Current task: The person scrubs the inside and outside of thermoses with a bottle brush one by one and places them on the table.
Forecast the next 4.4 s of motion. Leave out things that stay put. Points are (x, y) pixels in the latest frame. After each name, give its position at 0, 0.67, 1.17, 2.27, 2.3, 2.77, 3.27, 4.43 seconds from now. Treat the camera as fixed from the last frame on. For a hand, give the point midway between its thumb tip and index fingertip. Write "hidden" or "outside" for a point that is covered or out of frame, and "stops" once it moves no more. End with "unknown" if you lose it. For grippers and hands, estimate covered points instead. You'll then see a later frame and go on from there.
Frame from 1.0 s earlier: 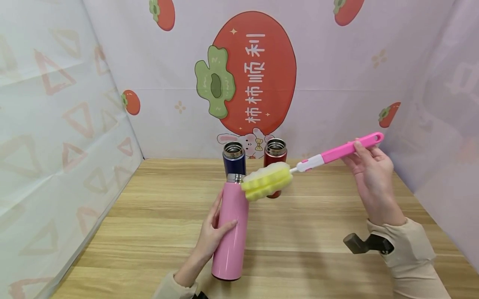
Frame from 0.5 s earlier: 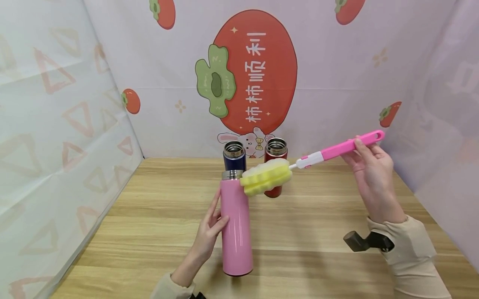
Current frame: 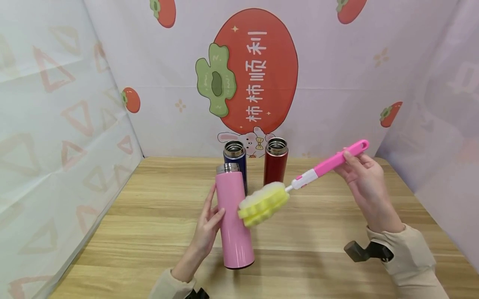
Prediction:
pink-handled bottle brush with yellow sponge: (304, 179) (297, 205) (302, 176) (301, 165) (301, 166) (306, 162) (301, 176) (297, 185)
left hand: (219, 197) (220, 197) (225, 202) (233, 204) (233, 204) (229, 204) (227, 201) (224, 201)
right hand: (347, 152) (331, 166) (345, 148) (348, 144) (348, 144) (355, 141) (344, 149) (338, 152)

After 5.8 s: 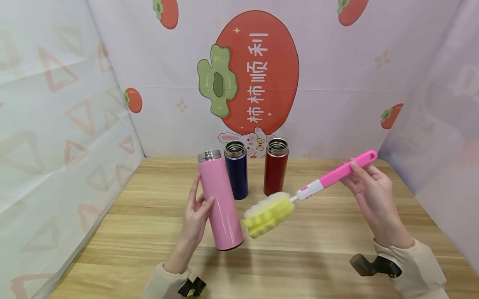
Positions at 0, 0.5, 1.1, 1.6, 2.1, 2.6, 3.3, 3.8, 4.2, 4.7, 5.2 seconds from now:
pink thermos: (220, 201) (213, 192) (209, 191) (214, 189) (216, 188) (214, 187) (209, 190) (213, 190) (213, 188) (209, 189) (205, 192)
pink-handled bottle brush with yellow sponge: (310, 190) (307, 200) (299, 202) (287, 203) (276, 209) (276, 216) (297, 206) (285, 207) (275, 212) (278, 217) (288, 213)
left hand: (205, 186) (194, 180) (190, 179) (193, 178) (196, 177) (195, 177) (190, 182) (193, 181) (193, 179) (191, 180) (187, 184)
right hand: (354, 163) (347, 173) (336, 175) (325, 179) (310, 185) (313, 188) (336, 184) (321, 185) (311, 188) (317, 190) (328, 190)

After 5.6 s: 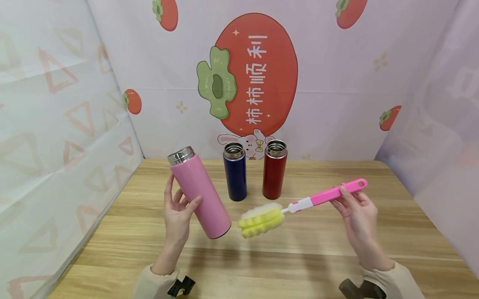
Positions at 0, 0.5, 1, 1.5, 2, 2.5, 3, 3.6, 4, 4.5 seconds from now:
pink thermos: (200, 194) (191, 185) (186, 179) (185, 179) (182, 182) stops
pink-handled bottle brush with yellow sponge: (302, 205) (318, 205) (327, 208) stops
left hand: (185, 187) (183, 179) (179, 173) (178, 174) (176, 180) (171, 187) (187, 194) (219, 185) (225, 177) (230, 170)
right hand: (343, 188) (362, 192) (373, 194) stops

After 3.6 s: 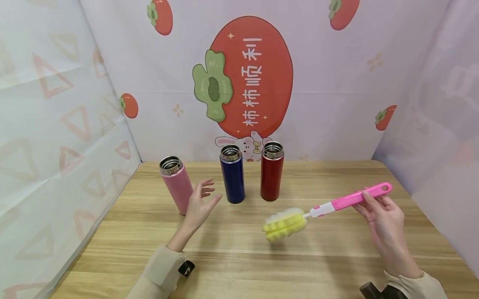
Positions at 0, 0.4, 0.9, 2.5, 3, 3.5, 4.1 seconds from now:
dark blue thermos: (233, 174) (233, 174) (233, 175) (247, 207) (252, 220) stops
pink-handled bottle brush with yellow sponge: (325, 209) (325, 209) (324, 209) hidden (342, 175) (324, 165) (293, 141)
left hand: (216, 188) (222, 179) (227, 173) (246, 200) (252, 215) stops

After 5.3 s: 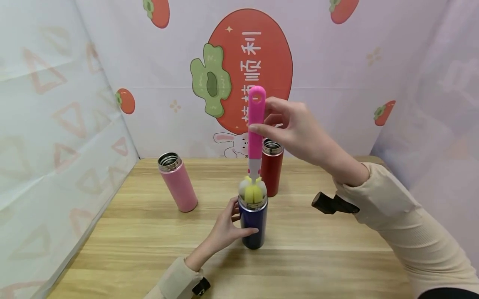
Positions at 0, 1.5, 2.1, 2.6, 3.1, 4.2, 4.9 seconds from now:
dark blue thermos: (253, 220) (254, 220) (248, 217) (242, 218) (234, 224) (231, 224) (243, 225)
pink-handled bottle brush with yellow sponge: (254, 158) (252, 192) (260, 192) (264, 202) (281, 203) (298, 201) (278, 211)
left hand: (251, 213) (253, 213) (249, 215) (242, 221) (240, 226) (240, 226) (252, 227)
right hand: (250, 123) (245, 172) (263, 179) (284, 186) (324, 181) (348, 179) (305, 198)

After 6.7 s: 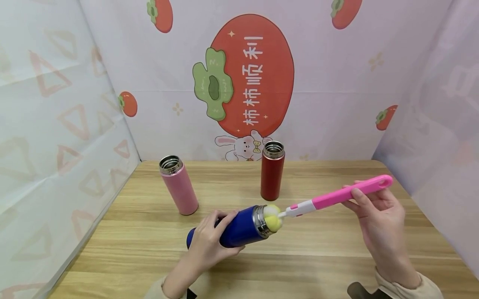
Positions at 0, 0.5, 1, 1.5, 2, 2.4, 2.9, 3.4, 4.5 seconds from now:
dark blue thermos: (231, 229) (243, 234) (244, 231) (242, 231) (236, 231) (232, 230) (229, 231) (229, 232) (238, 231)
pink-handled bottle brush with yellow sponge: (305, 207) (281, 219) (280, 218) (278, 218) (287, 215) (297, 209) (296, 208) (289, 210) (270, 221)
left hand: (242, 232) (250, 236) (253, 234) (250, 233) (245, 234) (240, 234) (239, 233) (238, 234) (245, 234)
right hand: (358, 188) (320, 202) (310, 206) (314, 204) (335, 196) (349, 189) (346, 190) (335, 191) (298, 211)

